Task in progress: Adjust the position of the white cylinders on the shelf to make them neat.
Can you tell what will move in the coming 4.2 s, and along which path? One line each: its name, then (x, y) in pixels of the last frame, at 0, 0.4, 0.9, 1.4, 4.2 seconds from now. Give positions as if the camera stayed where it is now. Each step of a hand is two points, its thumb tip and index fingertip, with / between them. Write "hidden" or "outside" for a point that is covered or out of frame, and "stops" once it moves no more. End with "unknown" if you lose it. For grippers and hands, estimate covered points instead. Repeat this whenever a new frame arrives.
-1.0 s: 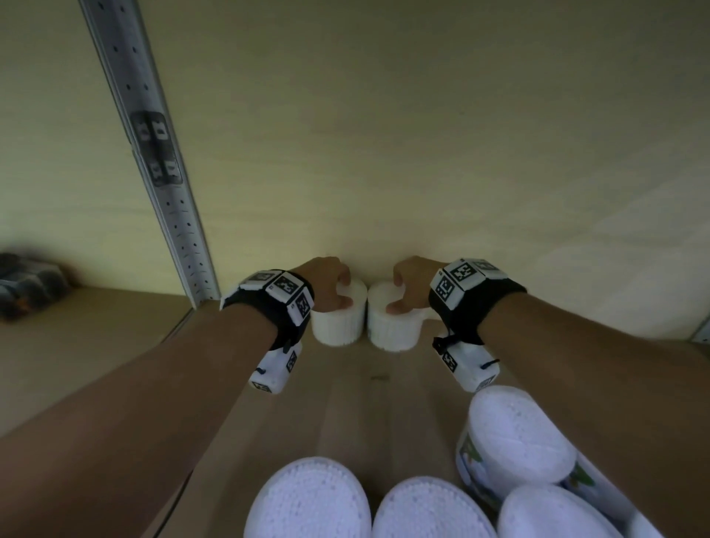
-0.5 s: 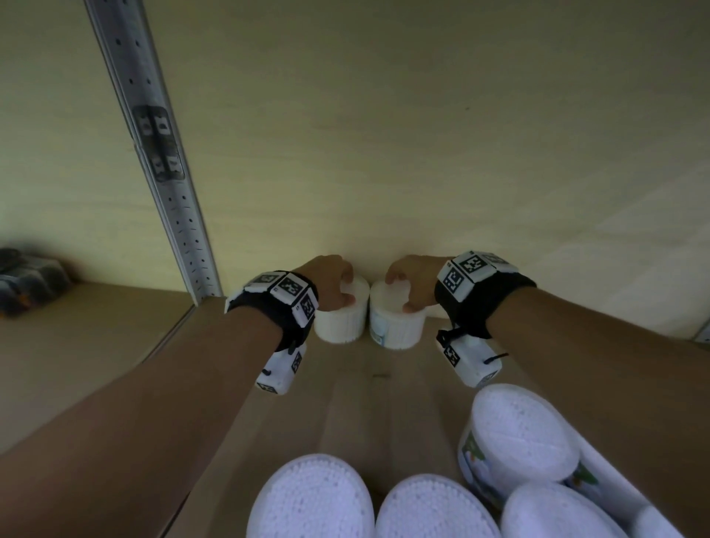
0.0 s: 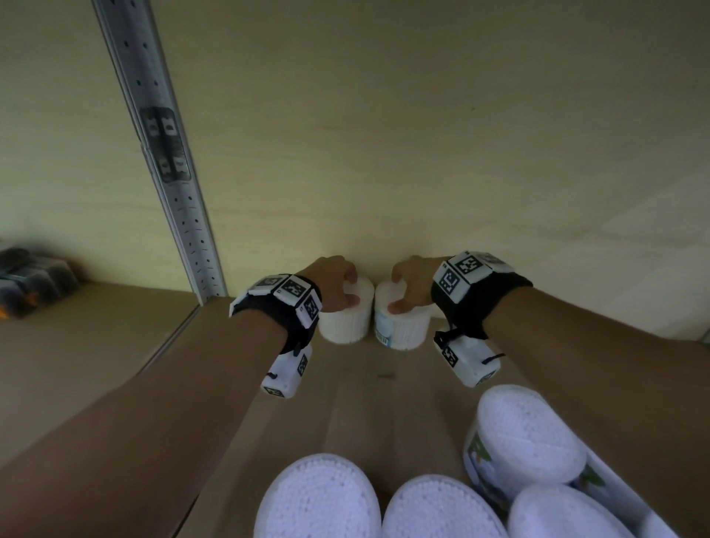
right hand: (387, 301)/(397, 273) (404, 312)/(387, 281) (383, 305)/(407, 287) (398, 307)/(387, 284) (391, 305)/(401, 286)

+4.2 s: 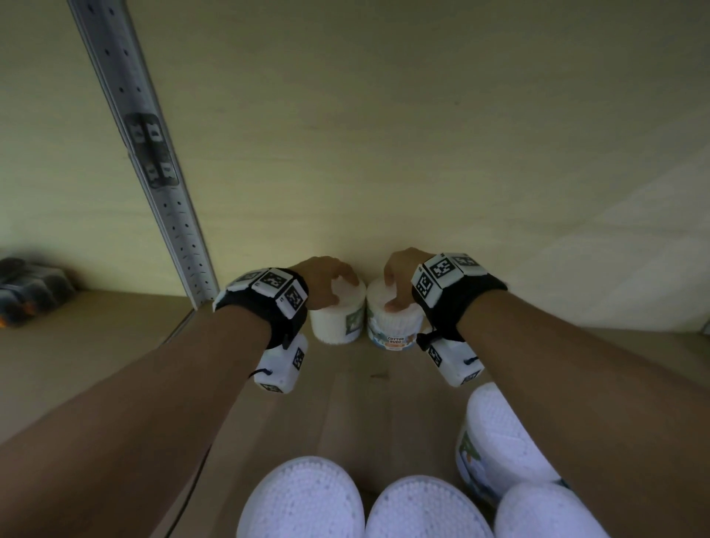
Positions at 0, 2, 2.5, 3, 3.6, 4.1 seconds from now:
white cylindrical cotton swab tub: (338, 314) (339, 314) (338, 320) (330, 381) (330, 437) (330, 448)
white cylindrical cotton swab tub: (394, 317) hidden hidden (398, 389) (404, 429) (409, 438)
left hand: (336, 295)/(355, 279) (330, 298)/(351, 279) (335, 303)/(354, 282) (330, 369)/(351, 334) (320, 433)/(351, 382) (322, 442)/(353, 390)

